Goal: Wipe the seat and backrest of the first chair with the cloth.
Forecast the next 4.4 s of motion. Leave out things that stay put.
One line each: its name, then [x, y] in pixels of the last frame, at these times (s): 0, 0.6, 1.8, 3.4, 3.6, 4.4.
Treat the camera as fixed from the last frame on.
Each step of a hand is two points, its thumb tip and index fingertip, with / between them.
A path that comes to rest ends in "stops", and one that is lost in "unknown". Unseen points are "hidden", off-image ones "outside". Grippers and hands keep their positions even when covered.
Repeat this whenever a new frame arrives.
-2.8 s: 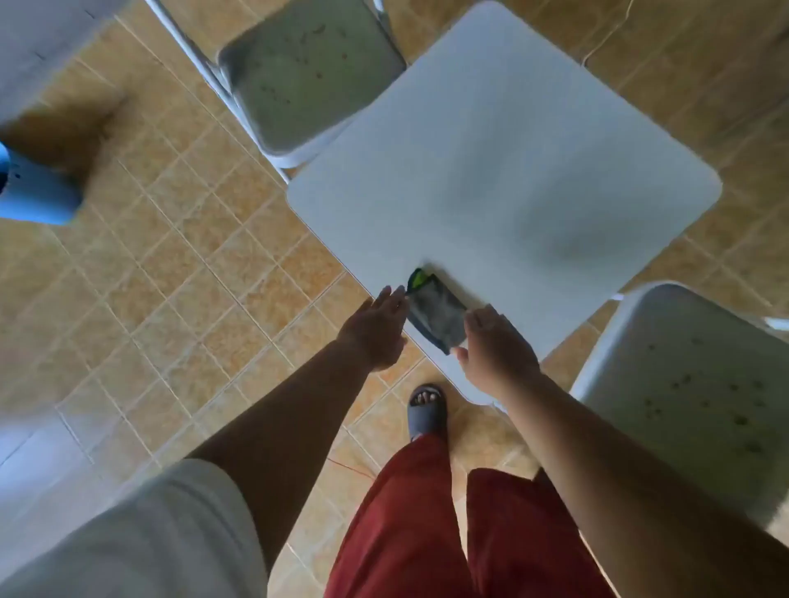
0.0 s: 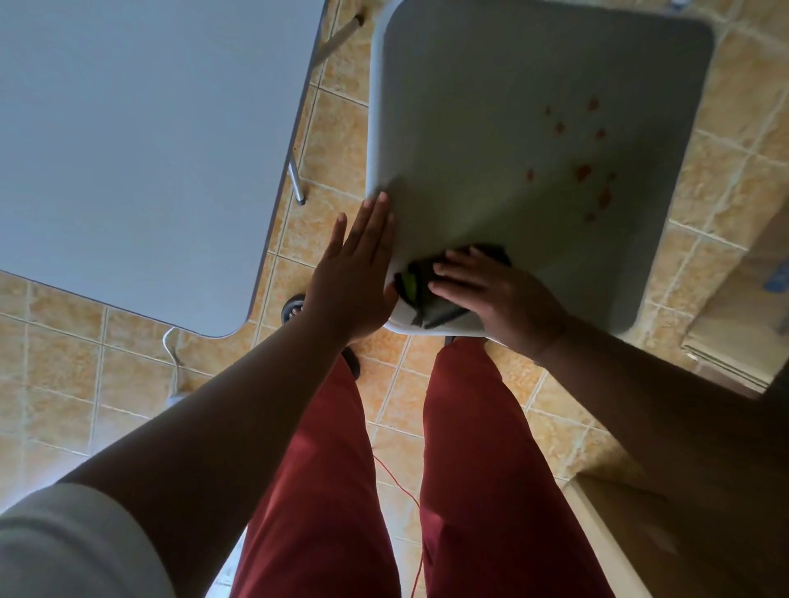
dark gray and green cloth: [444, 284] [494, 244] [687, 46] [556, 194] [487, 325] [599, 271]
left hand: [399, 276]/[386, 212] [416, 279]/[409, 212] [418, 254]/[407, 183] [401, 279]/[403, 217] [401, 279]/[401, 217] [410, 283]/[406, 225]
right hand: [466, 285]/[438, 277] [506, 269]/[485, 240] [688, 82]/[690, 57] [561, 225]/[551, 192] [511, 346]/[481, 318] [598, 301]/[600, 281]

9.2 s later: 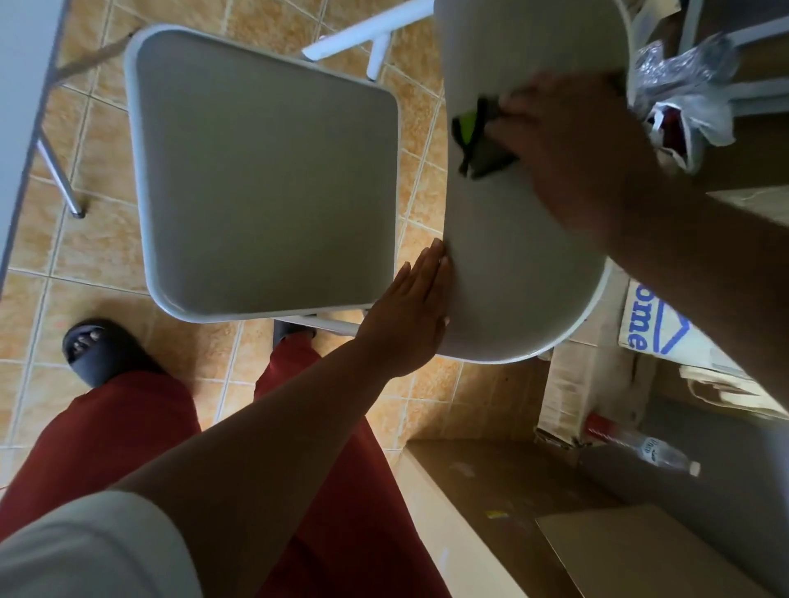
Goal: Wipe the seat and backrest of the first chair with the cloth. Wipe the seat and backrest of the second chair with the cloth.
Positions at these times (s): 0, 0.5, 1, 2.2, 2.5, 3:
dark gray and green cloth: [512, 129] [486, 344] [558, 101] hidden hidden hidden
left hand: [440, 315]/[443, 258] [424, 305]/[427, 251] [452, 310]/[450, 253] unknown
right hand: [520, 141]/[508, 125] [483, 331]/[458, 331] [564, 134]/[562, 118] unknown

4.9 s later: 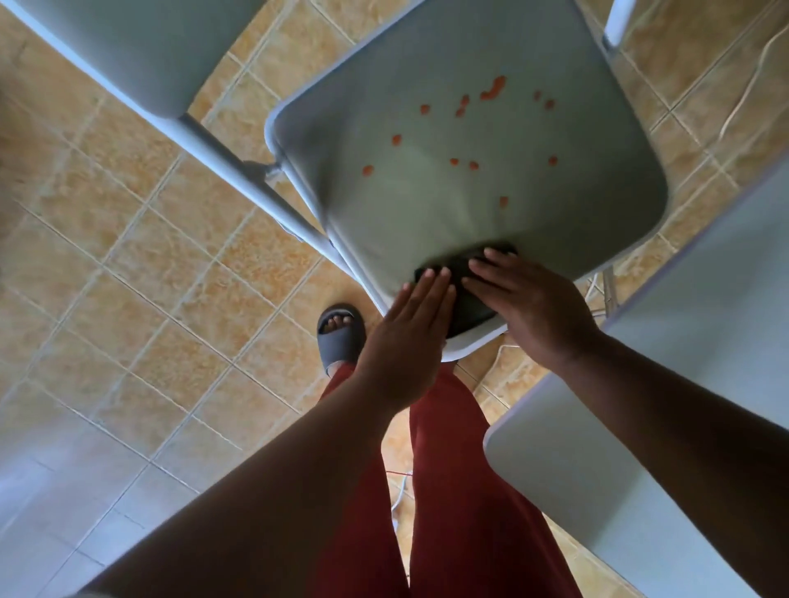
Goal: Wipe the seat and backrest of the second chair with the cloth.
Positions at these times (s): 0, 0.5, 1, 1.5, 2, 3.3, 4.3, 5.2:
dark gray and green cloth: [464, 291] [476, 245] [506, 217] [513, 60] [429, 87] [436, 30] [575, 116] [520, 120]
left hand: [437, 339]/[446, 286] [446, 298]/[409, 245] [431, 304]/[409, 243] [428, 310]/[405, 251] [427, 308]/[405, 249] [423, 313]/[404, 248] [422, 315]/[399, 251] [419, 314]/[387, 250]
right hand: [496, 285]/[473, 279] [516, 230]/[475, 217] [517, 236]/[493, 211] [531, 89]/[519, 52] [470, 104]/[442, 60] [493, 20]/[439, 45] [589, 146]/[563, 122] [561, 148]/[535, 83]

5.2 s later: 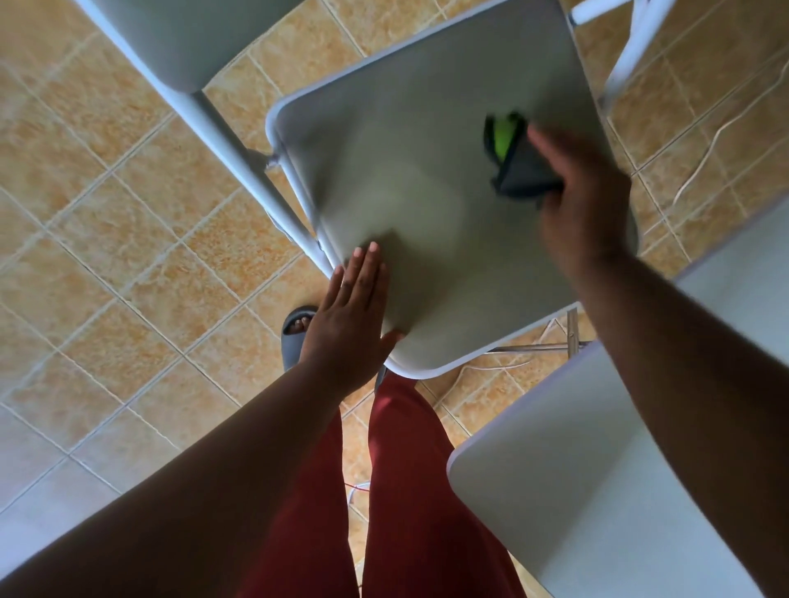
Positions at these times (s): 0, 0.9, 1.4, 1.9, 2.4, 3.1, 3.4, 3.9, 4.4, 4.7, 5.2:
dark gray and green cloth: [524, 158] [538, 227] [456, 327] [514, 269] hidden outside outside outside hidden outside [262, 205]
left hand: [400, 329]/[377, 261] [392, 335]/[376, 265] [403, 338]/[382, 268] [402, 316]/[394, 218] unknown
right hand: [558, 191]/[543, 127] [595, 252]/[560, 201] [463, 365]/[437, 337] [531, 306]/[535, 232] unknown

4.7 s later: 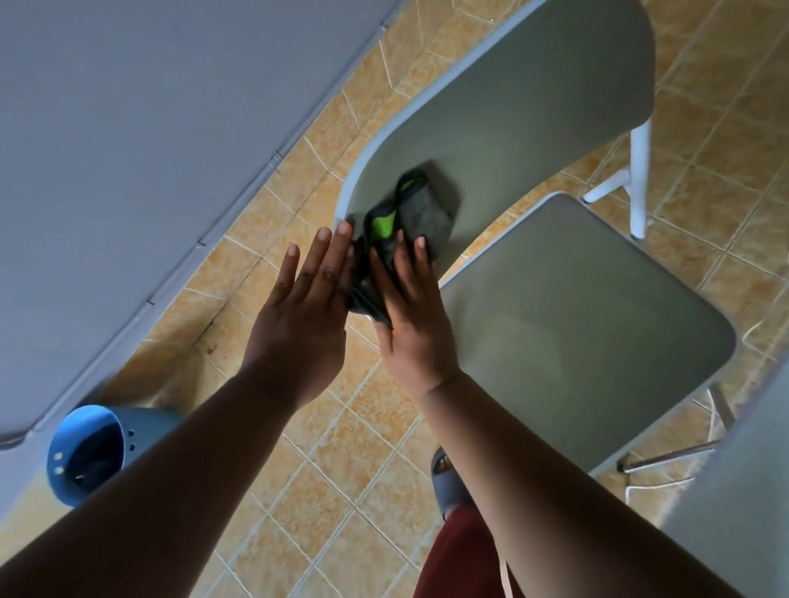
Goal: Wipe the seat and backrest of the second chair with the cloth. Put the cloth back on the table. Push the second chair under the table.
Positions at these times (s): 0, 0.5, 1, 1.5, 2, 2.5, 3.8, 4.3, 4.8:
dark gray and green cloth: [397, 240] [435, 371] [613, 468] outside outside outside stops
left hand: [334, 316]/[348, 237] [390, 392]/[406, 330] [543, 477]/[567, 426] outside outside outside outside outside outside
right hand: [378, 302]/[377, 254] [457, 411]/[435, 371] [626, 523]/[617, 462] outside outside outside outside/[139, 382] outside/[125, 45] outside

